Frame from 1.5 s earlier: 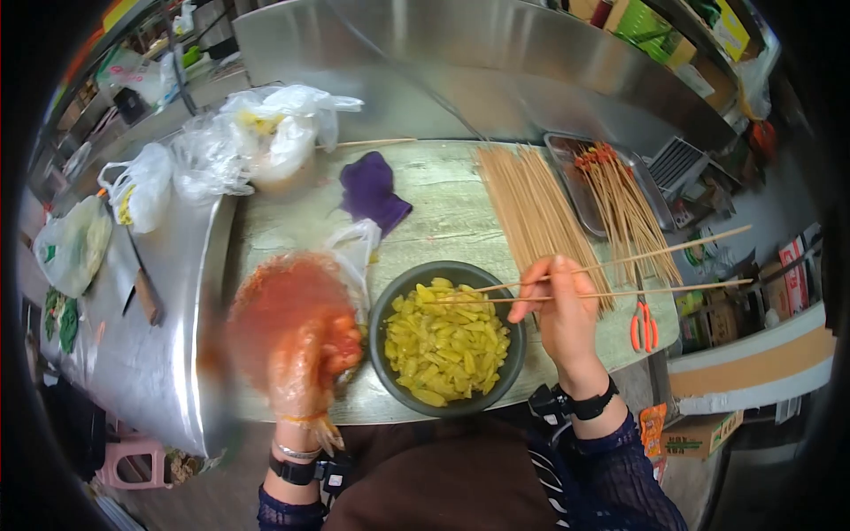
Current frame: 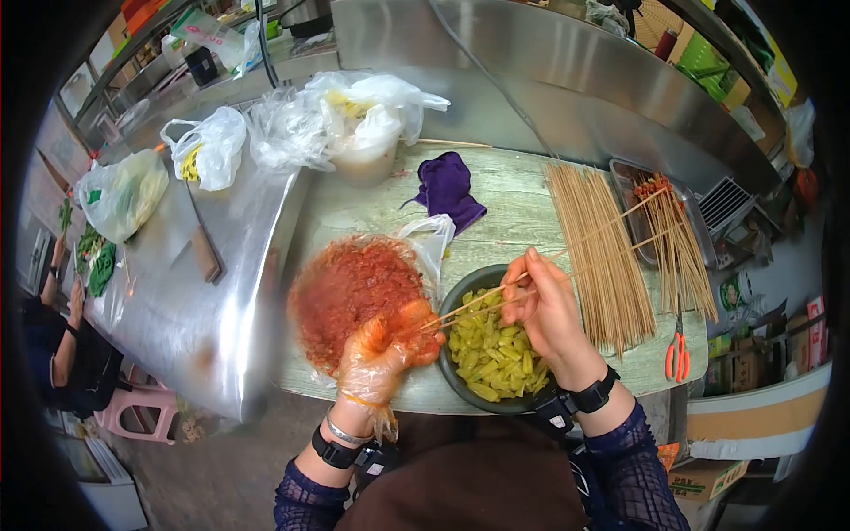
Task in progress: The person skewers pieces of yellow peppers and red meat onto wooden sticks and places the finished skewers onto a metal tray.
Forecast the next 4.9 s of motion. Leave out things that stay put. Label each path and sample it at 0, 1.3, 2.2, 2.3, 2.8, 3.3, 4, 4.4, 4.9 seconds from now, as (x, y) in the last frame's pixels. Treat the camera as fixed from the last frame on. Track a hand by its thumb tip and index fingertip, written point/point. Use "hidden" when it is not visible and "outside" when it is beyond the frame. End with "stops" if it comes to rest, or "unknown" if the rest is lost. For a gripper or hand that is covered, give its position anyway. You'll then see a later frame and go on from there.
pair of wooden skewers: (551, 269) (567, 416) (499, 454) (529, 432) (688, 249) (692, 247) hidden hidden hidden
bunch of finished meat skewers: (675, 239) (675, 239) (675, 239) (675, 239) (675, 239) (675, 239) (681, 236) (675, 230) (687, 226)
piece of red meat: (422, 335) (403, 317) (382, 310) (386, 305) (649, 160) (655, 187) hidden hidden hidden
left hand: (416, 340)/(420, 311) (374, 313)/(391, 293) (369, 312)/(373, 293) (366, 305)/(372, 289) (312, 300)/(309, 274) (386, 312)/(367, 285) (375, 316)/(371, 291) (377, 314)/(371, 287) (381, 308)/(370, 286)
right hand: (536, 250)/(514, 277) (490, 387)/(473, 371) (396, 358)/(394, 345) (412, 346)/(410, 333) (705, 273)/(695, 257) (703, 241)/(693, 235) (691, 303)/(721, 281) (697, 295)/(716, 283) (709, 293)/(712, 288)

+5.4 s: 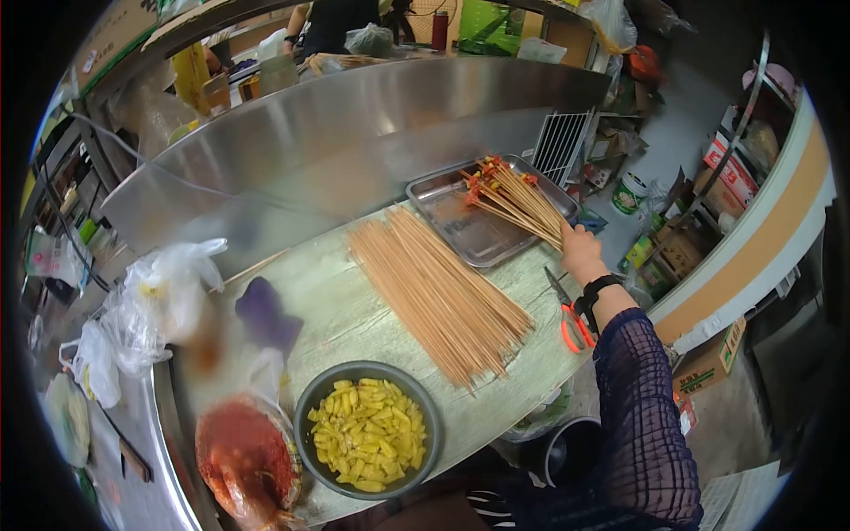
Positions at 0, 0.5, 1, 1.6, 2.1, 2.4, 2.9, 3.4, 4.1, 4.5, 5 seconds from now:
pair of wooden skewers: hidden hidden hidden hidden (447, 256) (436, 314) (442, 472) (435, 414) (450, 403) (461, 404) (462, 407)
bunch of finished meat skewers: (517, 200) (516, 228) stops
metal tray: (489, 210) (491, 210) (472, 230) stops
left hand: (228, 463)/(218, 448) (225, 463)/(214, 448) (230, 469)/(215, 450) (227, 470)/(213, 454) (229, 472)/(215, 453) (227, 472)/(215, 453) (207, 475)/(199, 455) (215, 476)/(211, 466) (258, 449)/(252, 437) (261, 445)/(252, 440) (212, 450)/(223, 455)
right hand: (568, 251)/(566, 228) (466, 266)/(471, 262) (449, 296)/(452, 292) (428, 313)/(438, 311) (441, 298)/(436, 299) (410, 350)/(402, 354) (355, 478)/(355, 481) (424, 392)/(408, 414) (438, 383)/(420, 405) (451, 384)/(434, 405) (448, 388)/(432, 411)

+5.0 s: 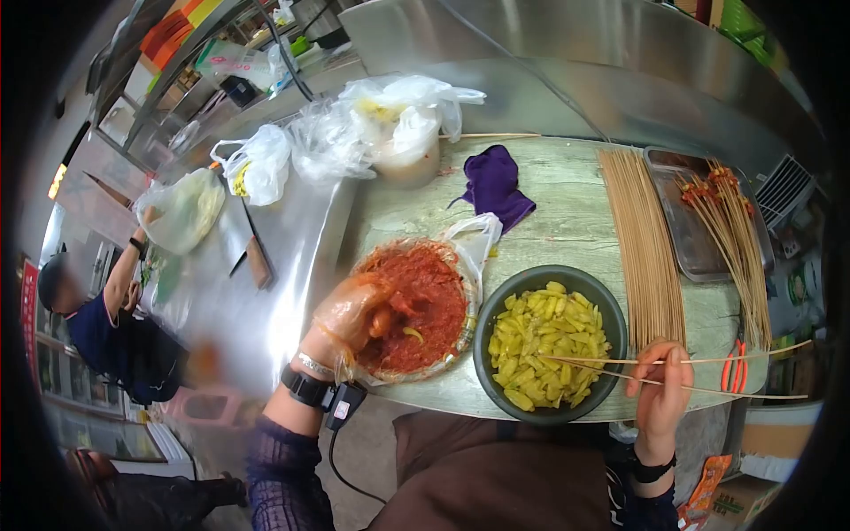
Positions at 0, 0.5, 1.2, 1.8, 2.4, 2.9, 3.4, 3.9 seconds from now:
pair of wooden skewers: (677, 373) (671, 373) (673, 380) (667, 381) (665, 367) (635, 342) (620, 386) (577, 292)
piece of red meat: hidden hidden (382, 327) (383, 323) (399, 322) (458, 337) (455, 340) (434, 339)
left hand: (383, 288)/(392, 298) (396, 325)/(402, 313) (393, 311)/(393, 313) (399, 315)/(397, 298) (410, 316)/(414, 312) (425, 317)/(451, 312) (451, 336)/(456, 315) (422, 348)/(433, 324)
right hand: (678, 348)/(650, 361) (676, 348)/(648, 362) (672, 355)/(643, 367) (639, 352)/(611, 358) (620, 340)/(595, 355) (665, 313)/(626, 328) (609, 357)/(570, 362) (571, 265)/(547, 291)

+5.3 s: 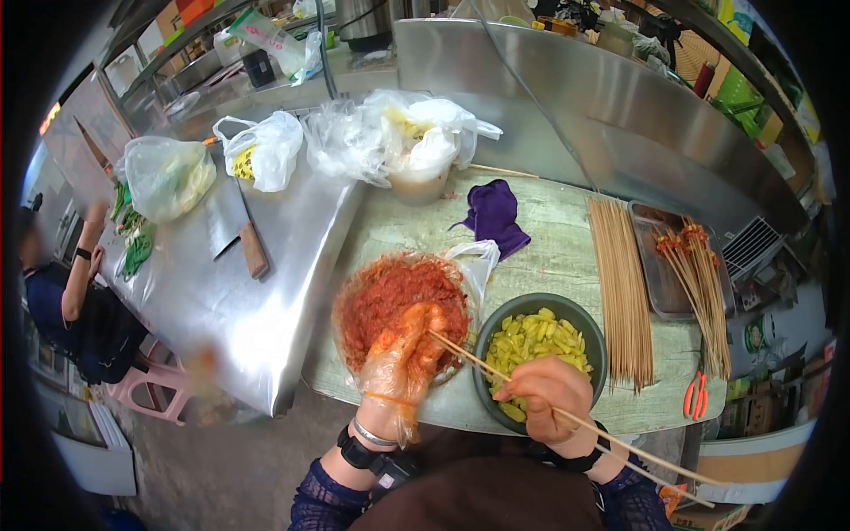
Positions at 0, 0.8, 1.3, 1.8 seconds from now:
pair of wooden skewers: (578, 422) (490, 411) (640, 342) (701, 304)
piece of red meat: (430, 329) (415, 321) (529, 243) (673, 246)
left hand: (409, 325)/(420, 309) (408, 323)/(414, 310) (386, 310)/(369, 282) (392, 312)/(376, 290)
right hand: (519, 398)/(510, 388) (441, 382)/(439, 374) (646, 338)/(632, 332) (714, 295)/(704, 287)

